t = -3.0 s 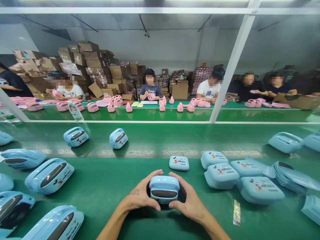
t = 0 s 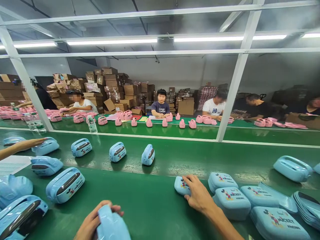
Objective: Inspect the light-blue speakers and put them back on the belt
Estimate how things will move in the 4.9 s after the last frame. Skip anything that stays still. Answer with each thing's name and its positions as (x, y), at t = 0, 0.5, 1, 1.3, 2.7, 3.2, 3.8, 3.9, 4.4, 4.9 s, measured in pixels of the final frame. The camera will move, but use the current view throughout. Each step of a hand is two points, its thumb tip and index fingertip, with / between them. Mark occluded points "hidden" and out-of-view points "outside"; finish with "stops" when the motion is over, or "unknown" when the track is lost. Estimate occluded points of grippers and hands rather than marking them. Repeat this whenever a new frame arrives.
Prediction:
light-blue Mickey speaker: (112, 225) (151, 198) (155, 199) (161, 193) hidden (172, 203) (175, 205) (175, 205) (167, 198) (176, 210)
light-blue Mickey cover panel: (182, 185) (179, 198) (179, 199) (182, 198) hidden hidden hidden hidden hidden hidden
left hand: (117, 203)/(115, 201) (150, 183)/(152, 184) (153, 187)/(153, 186) (153, 185)/(154, 185) unknown
right hand: (188, 197)/(181, 177) (187, 197)/(175, 187) (184, 209)/(178, 190) (183, 207)/(182, 187) (176, 219)/(175, 194) (185, 200)/(175, 194) (186, 198)/(177, 197) (185, 198)/(177, 196) (179, 212)/(187, 183) (177, 216)/(180, 197)

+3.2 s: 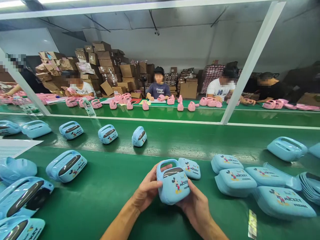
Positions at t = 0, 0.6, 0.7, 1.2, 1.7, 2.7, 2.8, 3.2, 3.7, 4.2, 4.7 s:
light-blue Mickey speaker: (173, 182) (175, 184) (176, 183) (168, 178) (176, 187) (178, 188) (181, 194) (190, 204) (185, 205) (201, 211) (202, 211)
thin yellowish metal pry blade: (253, 224) (253, 224) (253, 224) (253, 224) (253, 224) (253, 224) (253, 224) (260, 224) (259, 232) (241, 227) (234, 228)
left hand: (162, 181)/(167, 164) (165, 188)/(168, 163) (165, 188)/(168, 163) (170, 197)/(165, 165) (178, 198)/(173, 174) (182, 202)/(177, 177) (186, 211)/(181, 181) (197, 229)/(191, 189) (196, 235)/(186, 196) (214, 239)/(208, 196) (211, 236)/(210, 201)
right hand: (187, 180)/(177, 175) (187, 179)/(178, 177) (187, 179)/(178, 177) (181, 191)/(188, 164) (179, 195)/(181, 177) (185, 194)/(184, 174) (196, 190)/(193, 173) (254, 230)/(258, 227) (264, 237)/(259, 229) (240, 230)/(235, 229) (216, 223)/(217, 226)

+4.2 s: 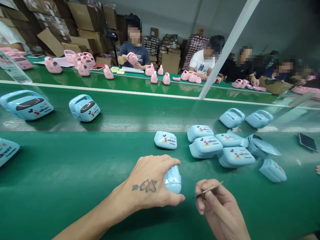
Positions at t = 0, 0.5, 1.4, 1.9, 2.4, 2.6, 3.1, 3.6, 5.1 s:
light-blue Mickey speaker: (173, 180) (173, 180) (173, 180) (173, 179) (165, 175) (159, 185) (155, 189) (154, 193) (155, 196)
thin yellowish metal pry blade: (209, 189) (204, 194) (200, 191) (197, 193) (199, 184) (196, 191) (180, 205) (176, 214) (181, 212)
left hand: (183, 201)/(180, 166) (180, 200)/(181, 169) (179, 200)/(179, 173) (180, 198)/(180, 172) (173, 196)/(174, 169) (164, 204)/(164, 170) (165, 212)/(163, 176) (166, 217)/(166, 179) (167, 219)/(166, 182)
right hand: (206, 190)/(202, 190) (186, 189)/(188, 193) (185, 186)/(183, 191) (187, 186)/(180, 193) (185, 183)/(185, 189) (179, 187)/(179, 194) (166, 199)/(164, 207) (168, 203)/(163, 214) (171, 207)/(163, 214)

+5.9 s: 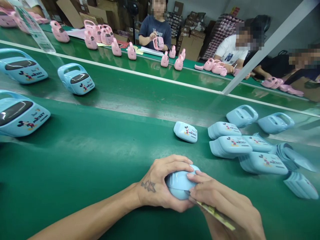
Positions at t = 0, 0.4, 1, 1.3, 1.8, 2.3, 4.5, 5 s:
light-blue Mickey speaker: (242, 116) (242, 116) (242, 116) (242, 116) (242, 116) (242, 116) (226, 100) (170, 115)
thin yellowish metal pry blade: (213, 211) (230, 180) (224, 174) stops
left hand: (193, 208)/(197, 174) (193, 206)/(195, 171) (189, 197)/(189, 164) (187, 167)/(189, 161) (181, 156)/(186, 152) (164, 143)/(159, 128) (147, 124)/(151, 107) (169, 135)/(159, 101)
right hand: (201, 199)/(193, 206) (213, 179)/(216, 177) (180, 195)/(187, 157) (175, 189)/(184, 161) (175, 186)/(182, 158) (206, 148)/(190, 131) (214, 97)/(206, 98) (186, 110)/(181, 100)

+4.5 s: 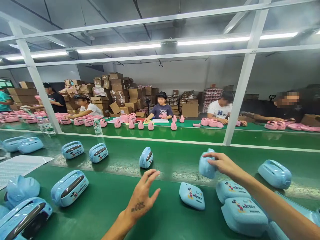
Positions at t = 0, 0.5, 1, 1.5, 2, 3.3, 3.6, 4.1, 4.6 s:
light-blue Mickey speaker: (207, 164) (168, 181) (164, 188) (175, 201) (175, 203) (179, 209) (178, 209) (175, 214) (172, 214)
light-blue Mickey cover panel: (192, 195) (192, 195) (196, 191) (184, 202) (184, 205) (174, 209) (177, 209) (182, 222) (181, 221)
left hand: (157, 188)/(159, 172) (173, 198)/(164, 167) (158, 186)/(161, 178) (176, 205)/(170, 181) (179, 216)/(172, 183) (167, 206)/(172, 188) (171, 205)/(176, 191) (178, 211)/(177, 194) (181, 213)/(175, 191)
right hand: (205, 158)/(202, 158) (184, 173)/(181, 163) (195, 198)/(197, 180) (181, 219)/(184, 193) (178, 224)/(183, 192) (182, 237)/(189, 191) outside/(179, 198) outside/(177, 199) outside/(179, 199)

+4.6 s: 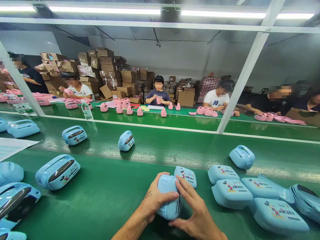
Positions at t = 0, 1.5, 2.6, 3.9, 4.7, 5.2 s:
light-blue Mickey speaker: (169, 197) (174, 186) (171, 190) (183, 191) (178, 148) (178, 148)
light-blue Mickey speaker: (242, 157) (242, 157) (242, 157) (242, 157) (242, 157) (209, 145)
left hand: (177, 195)/(170, 175) (172, 191)/(169, 170) (168, 206)/(169, 178) (172, 192)/(168, 174) (164, 181)/(164, 181) (167, 187)/(168, 180)
right hand: (169, 223)/(174, 183) (182, 200)/(181, 176) (173, 203)/(176, 178) (193, 181)/(188, 182) (198, 142)/(200, 140) (214, 140)/(215, 141)

